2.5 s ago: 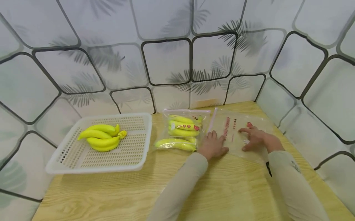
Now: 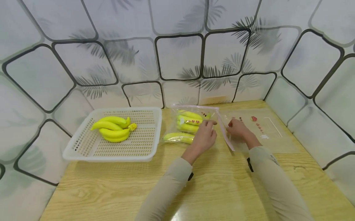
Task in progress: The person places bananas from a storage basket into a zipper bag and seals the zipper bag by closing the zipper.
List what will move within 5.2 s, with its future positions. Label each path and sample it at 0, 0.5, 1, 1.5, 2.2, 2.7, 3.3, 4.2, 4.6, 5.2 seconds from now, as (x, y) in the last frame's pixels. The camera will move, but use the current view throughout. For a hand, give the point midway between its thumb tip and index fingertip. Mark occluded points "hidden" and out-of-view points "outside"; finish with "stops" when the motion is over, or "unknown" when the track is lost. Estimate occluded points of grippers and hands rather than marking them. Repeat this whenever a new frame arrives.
clear zipper bag with pink seal: (254, 131) (256, 132) (255, 134) (245, 130) (221, 124) (216, 124) (208, 125) (210, 129) (209, 128) (205, 129)
left hand: (215, 127) (223, 130) (230, 131) (219, 126) (202, 123) (197, 128) (189, 129) (188, 128) (185, 127) (181, 126)
right hand: (228, 127) (232, 128) (237, 126) (231, 121) (216, 114) (214, 112) (211, 114) (199, 117) (208, 114) (204, 115)

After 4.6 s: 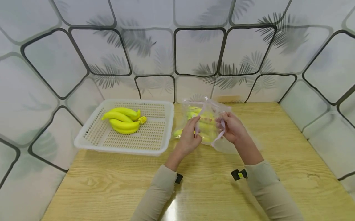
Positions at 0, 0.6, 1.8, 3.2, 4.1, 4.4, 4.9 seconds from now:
bunch of yellow bananas: (124, 123) (124, 123) (124, 123) (124, 123) (124, 123) (124, 123) (130, 127)
left hand: (198, 126) (194, 124) (192, 125) (193, 125) (152, 108) (137, 107) (133, 126)
right hand: (223, 113) (219, 114) (215, 123) (218, 123) (214, 124) stops

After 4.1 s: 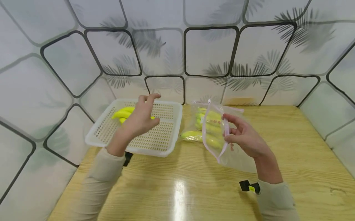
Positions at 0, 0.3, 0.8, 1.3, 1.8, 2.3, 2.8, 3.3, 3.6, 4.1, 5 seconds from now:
bunch of yellow bananas: (122, 117) (122, 117) (136, 127) (135, 127) (133, 129) (134, 133) (135, 131) (131, 119) (139, 111) (156, 110) (188, 124)
left hand: (159, 108) (145, 107) (141, 125) (135, 130) (140, 132) (143, 133) (146, 122) (139, 104) (144, 94) (159, 87) (181, 107)

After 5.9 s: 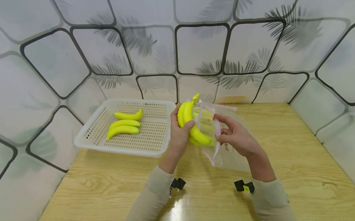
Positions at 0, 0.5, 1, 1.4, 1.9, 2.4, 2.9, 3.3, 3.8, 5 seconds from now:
clear zipper bag with pink seal: (225, 136) (225, 136) (225, 134) (225, 132) (225, 130) (222, 129) (221, 130) (222, 130) (221, 130) (243, 123)
bunch of yellow bananas: (191, 124) (195, 127) (198, 129) (198, 129) (200, 130) (200, 129) (201, 128) (203, 128) (209, 127) (242, 133)
left hand: (187, 112) (194, 115) (194, 118) (193, 119) (197, 120) (195, 117) (197, 114) (197, 115) (199, 117) (228, 95)
right hand: (215, 126) (216, 125) (218, 122) (219, 119) (220, 118) (218, 118) (218, 118) (218, 117) (219, 117) (250, 97)

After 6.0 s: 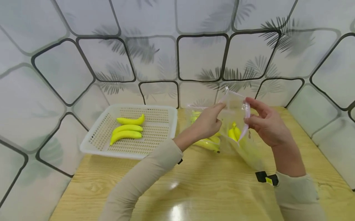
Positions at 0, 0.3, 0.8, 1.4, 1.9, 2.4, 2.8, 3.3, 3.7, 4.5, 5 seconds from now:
clear zipper bag with pink seal: (240, 130) (238, 131) (236, 134) (233, 138) stops
bunch of yellow bananas: (240, 141) (240, 143) (242, 146) (241, 150) stops
single yellow banana: (132, 122) (132, 122) (132, 122) (132, 122) (132, 122) (132, 123) (132, 127) (131, 128) (133, 131) (135, 127) (145, 119)
left hand: (221, 112) (218, 107) (185, 89) (146, 99) (139, 113) (140, 124) (141, 126) (142, 123) (145, 126) (149, 121) (159, 109)
right hand: (244, 108) (241, 109) (238, 112) (234, 118) (233, 120) (234, 121) (235, 121) (234, 121) stops

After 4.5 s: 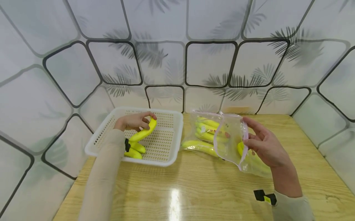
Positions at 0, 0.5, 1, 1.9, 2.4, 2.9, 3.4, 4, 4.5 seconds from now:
single yellow banana: (145, 132) (160, 128) (192, 125) (229, 141) stops
left hand: (154, 124) (166, 114) (179, 107) (205, 126) (209, 129) (213, 131) (218, 134) stops
right hand: (242, 128) (240, 128) (240, 128) (239, 129) (235, 131) (234, 131) stops

